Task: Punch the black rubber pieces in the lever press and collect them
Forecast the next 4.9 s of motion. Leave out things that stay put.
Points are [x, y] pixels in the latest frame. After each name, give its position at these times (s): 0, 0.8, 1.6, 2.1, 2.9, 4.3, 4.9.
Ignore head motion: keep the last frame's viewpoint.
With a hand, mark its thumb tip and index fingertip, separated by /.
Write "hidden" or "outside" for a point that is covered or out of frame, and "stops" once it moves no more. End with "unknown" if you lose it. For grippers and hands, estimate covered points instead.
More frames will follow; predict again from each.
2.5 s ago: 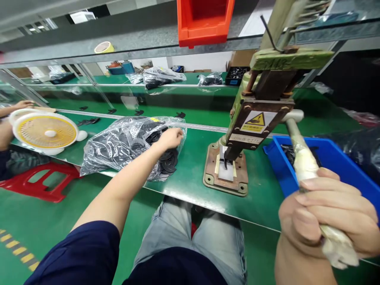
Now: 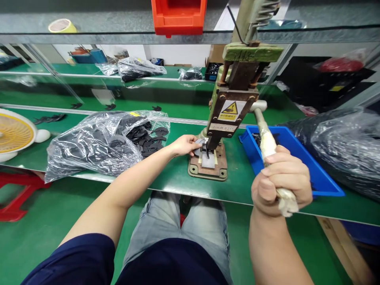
tape-wrapped press lever: [268, 146] [267, 145] [334, 86] stops
black crescent rubber piece: [207, 152] [207, 152] [203, 153] [203, 174] [199, 183] [181, 112] [181, 112]
black crescent rubber piece: [199, 145] [200, 147] [193, 153] [189, 173] [198, 177] [181, 112] [181, 112]
left hand: [205, 146]/[198, 145] [205, 149]/[197, 148] [202, 150]/[194, 152] [205, 170]/[193, 170] [205, 172]/[195, 173] [192, 154]/[192, 149] [186, 166]/[187, 164]
right hand: [262, 177]/[268, 182] [263, 178]/[269, 183] [259, 143]/[283, 127] [201, 174]/[202, 171] [207, 183]/[205, 179] [274, 169]/[279, 164] [275, 168]/[280, 168]

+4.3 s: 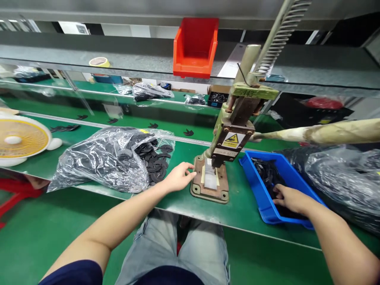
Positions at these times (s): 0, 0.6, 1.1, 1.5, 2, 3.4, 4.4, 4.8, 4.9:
tape-wrapped press lever: [312, 135] [312, 135] [312, 135] [312, 135] [312, 135] [261, 169] stops
thin black strip: hidden [274, 192] [281, 185] [219, 200] [210, 206] [199, 160] hidden hidden hidden
black crescent rubber piece: hidden hidden hidden hidden hidden hidden [182, 160] [193, 168] [197, 169]
left hand: [195, 173]/[194, 169] [189, 185]/[189, 183] [193, 186]/[192, 183] [216, 205]/[222, 202] [206, 211]/[210, 205] [191, 160]/[194, 159] [180, 160]/[183, 156] [199, 162]/[193, 164] [202, 162]/[196, 165]
right hand: [272, 194]/[276, 190] [273, 193]/[277, 194] [280, 189]/[280, 184] [225, 203]/[223, 198] [217, 212]/[214, 205] [255, 197]/[261, 201] [259, 196]/[262, 203] stops

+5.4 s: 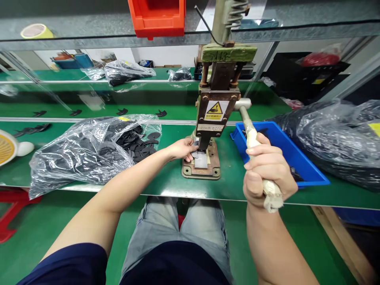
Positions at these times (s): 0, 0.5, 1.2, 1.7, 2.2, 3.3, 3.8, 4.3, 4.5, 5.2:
tape-wrapped press lever: [253, 139] [252, 139] [252, 138] [251, 139] [251, 139] [252, 139] [296, 83] stops
black crescent rubber piece: [195, 149] [198, 150] [199, 151] [199, 151] [199, 151] [199, 151] [198, 151] [191, 179] [194, 184] [188, 182]
black crescent rubber piece: hidden hidden [154, 137] [184, 146] [191, 147] [189, 147] [185, 150] [168, 182] [171, 187] [181, 191]
left hand: [202, 148]/[197, 148] [203, 150]/[200, 149] [154, 144]/[153, 137] [190, 148]/[185, 149] [196, 147]/[189, 150] [197, 149]/[190, 151] [195, 147]/[192, 150] [191, 173]/[183, 176] [195, 177]/[187, 181] [196, 175]/[186, 183]
right hand: [249, 172]/[252, 177] [249, 170]/[252, 175] [247, 170]/[251, 174] [248, 169]/[251, 173] [248, 170]/[252, 175] [249, 168]/[253, 175] [305, 107]/[359, 47] [192, 178]/[195, 172] [195, 181]/[197, 176] [199, 185]/[199, 180]

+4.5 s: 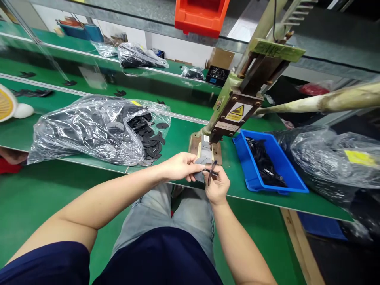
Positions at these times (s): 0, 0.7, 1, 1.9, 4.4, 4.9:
black crescent rubber piece: [211, 172] [209, 168] [209, 174] [207, 109] stops
black crescent rubber piece: [202, 168] [209, 173] [212, 168] [207, 110] stops
black oval rubber piece: [161, 126] [161, 126] [161, 126] [187, 107] [180, 106] [180, 106]
left hand: [209, 167]/[198, 170] [207, 167]/[197, 172] [209, 166]/[198, 166] [189, 108]/[189, 107] [186, 153]/[187, 150] [186, 161]/[186, 161]
right hand: [204, 172]/[205, 169] [205, 177]/[206, 172] [209, 177]/[210, 172] [225, 170]/[225, 166] [259, 164]/[264, 157] [262, 170]/[262, 171]

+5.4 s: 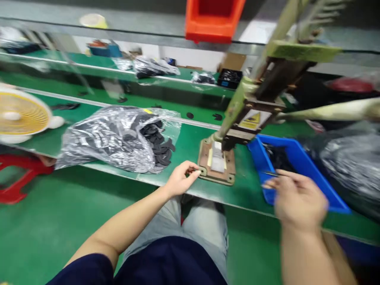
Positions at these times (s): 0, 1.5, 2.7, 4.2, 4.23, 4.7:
tape-wrapped press lever: [332, 112] [332, 112] [290, 156] stops
thin black strip: [271, 174] [219, 182] [218, 154] hidden hidden hidden
left hand: [201, 173]/[200, 170] [220, 193]/[216, 182] [210, 155]/[214, 154] [216, 150]/[207, 151] [217, 151]/[209, 152] [220, 154]/[212, 154]
right hand: [272, 173]/[271, 170] [227, 189]/[225, 189] [282, 185]/[284, 191] [285, 186]/[288, 192] stops

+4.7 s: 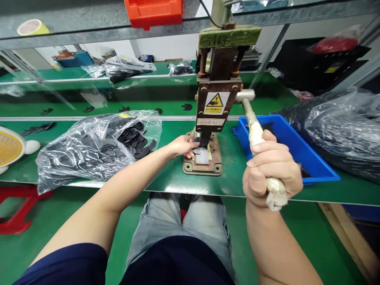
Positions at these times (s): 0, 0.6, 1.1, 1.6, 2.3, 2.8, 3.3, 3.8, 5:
tape-wrapped press lever: [256, 135] [256, 133] [255, 132] [253, 134] [254, 134] [254, 135] [254, 133] [256, 132] [323, 61]
black crescent rubber piece: [197, 146] [200, 147] [200, 147] [200, 147] [200, 147] [200, 147] [200, 147] [200, 147] [203, 172]
black crescent rubber piece: hidden hidden [154, 141] [172, 138] [187, 143] [191, 144] [193, 144] [192, 145] [189, 176]
left hand: [202, 144]/[194, 145] [194, 151]/[195, 150] [154, 147]/[153, 139] [179, 143]/[168, 141] [191, 140]/[185, 142] [197, 141]/[189, 142] [197, 143]/[190, 143] [199, 143]/[188, 143] [195, 172]/[186, 173]
right hand: [253, 168]/[257, 173] [248, 168]/[256, 172] [248, 166]/[257, 173] [248, 168]/[257, 173] [248, 170]/[257, 174] [249, 168]/[257, 172] [250, 170]/[258, 174] [256, 164]/[262, 168] [195, 177]/[195, 173]

